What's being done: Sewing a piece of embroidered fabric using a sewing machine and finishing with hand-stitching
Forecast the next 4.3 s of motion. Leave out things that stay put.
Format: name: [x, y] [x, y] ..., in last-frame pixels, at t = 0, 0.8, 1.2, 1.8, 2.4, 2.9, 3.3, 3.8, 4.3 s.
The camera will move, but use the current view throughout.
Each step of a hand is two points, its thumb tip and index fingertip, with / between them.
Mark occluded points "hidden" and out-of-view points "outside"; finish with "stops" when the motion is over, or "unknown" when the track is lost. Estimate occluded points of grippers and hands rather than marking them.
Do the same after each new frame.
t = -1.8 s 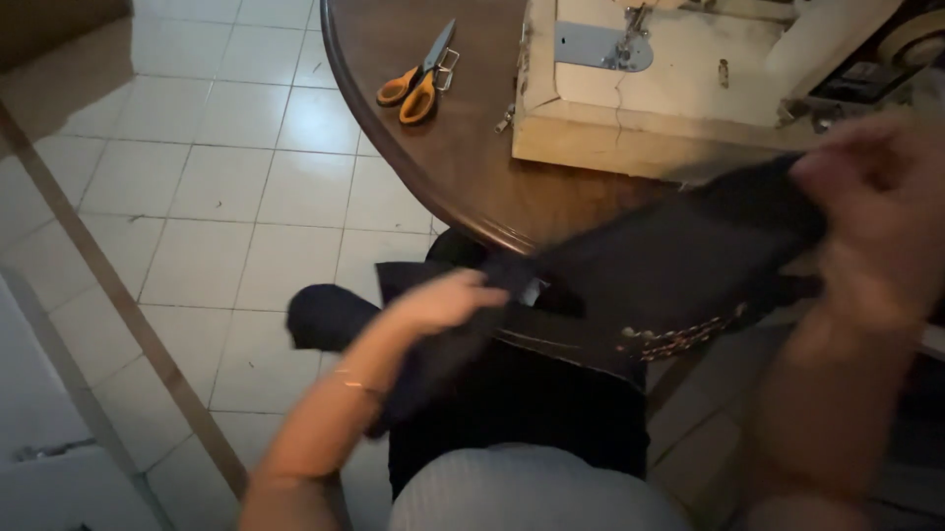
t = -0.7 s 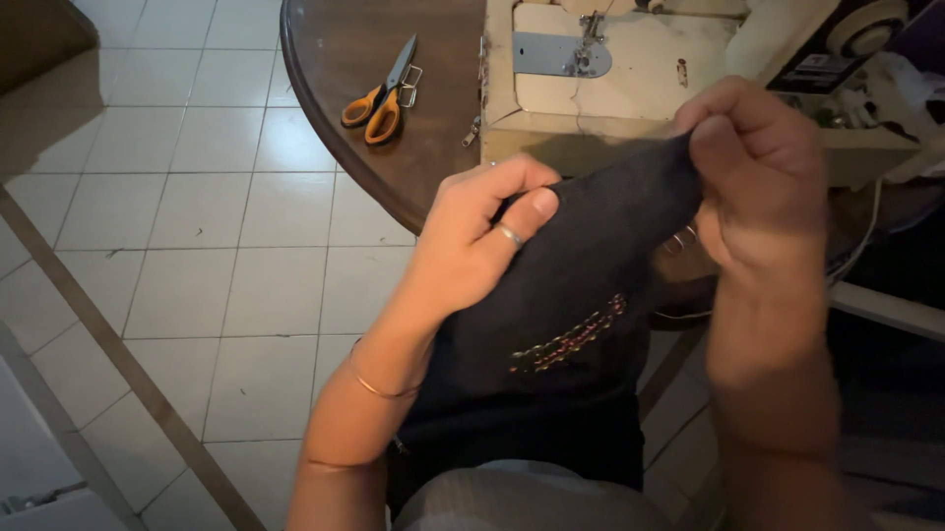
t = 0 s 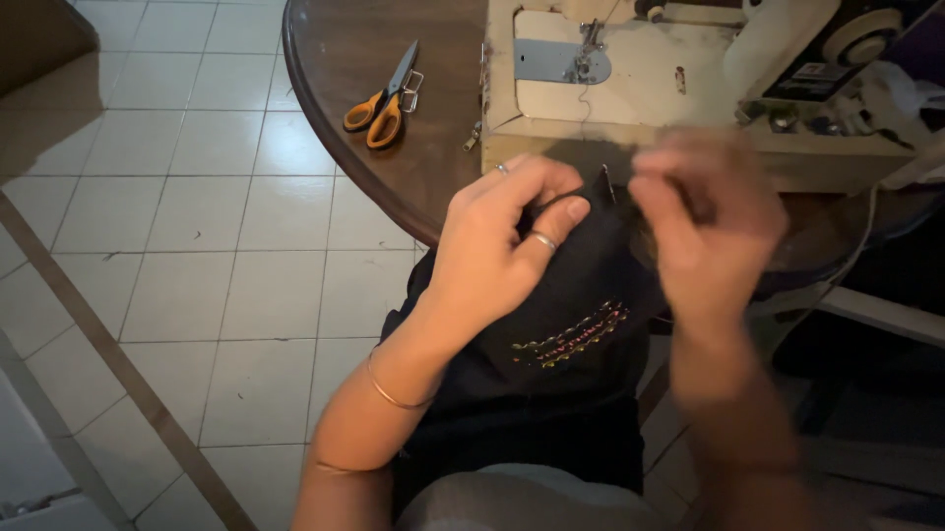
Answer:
black fabric with Candelaria embroidery: [576, 288] [541, 265] [491, 231] [455, 187] [518, 219] [471, 231] [564, 291] [547, 309] [532, 307]
left hand: [580, 205]/[575, 204] [516, 159]/[516, 153] [406, 80]/[406, 85] [322, 52]/[318, 68] [554, 148]/[531, 69] [403, 137]/[399, 136] [540, 234]/[545, 173] [527, 237]/[548, 217] [491, 223]/[511, 190]
right hand: [624, 170]/[638, 164] [562, 229]/[564, 206] [585, 257]/[576, 248] [626, 213]/[621, 188] [569, 100]/[563, 93] [606, 202]/[594, 213] [576, 203]/[562, 213] [612, 173]/[610, 154] [690, 266]/[693, 247]

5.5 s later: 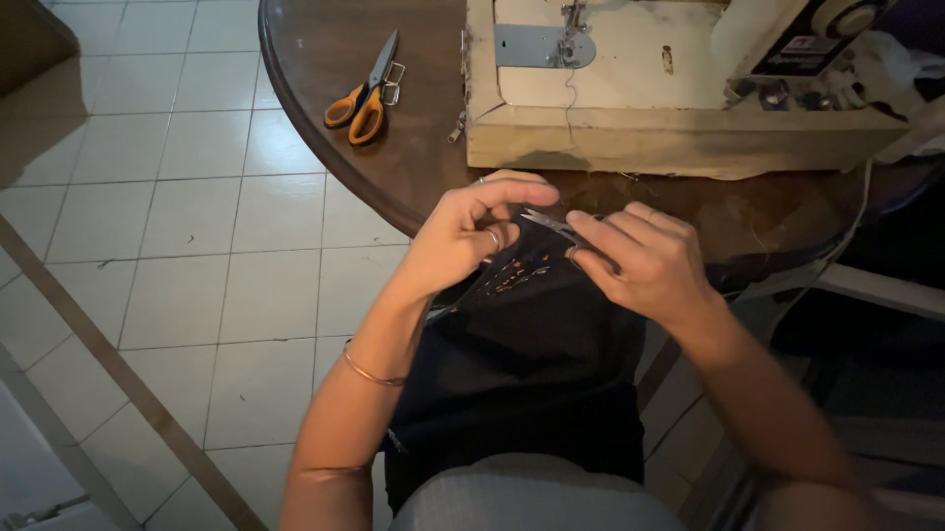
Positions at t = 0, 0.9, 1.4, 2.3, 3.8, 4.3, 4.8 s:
black fabric with Candelaria embroidery: [529, 302] [538, 312] [544, 317] [537, 265] [513, 252] [544, 240] [547, 236]
small silver scissors: [565, 232] [617, 269] [613, 284] hidden hidden hidden hidden
left hand: [516, 238]/[552, 204] [526, 268]/[573, 219] [534, 269]/[596, 220] [483, 175]/[488, 167] [410, 136]/[408, 148] [431, 145]/[432, 151] [428, 143]/[429, 152]
right hand: [578, 244]/[570, 219] [630, 287]/[606, 284] [627, 297]/[605, 299] [603, 235]/[646, 245] [637, 221]/[643, 202] [696, 166]/[702, 162] [701, 160]/[700, 161]

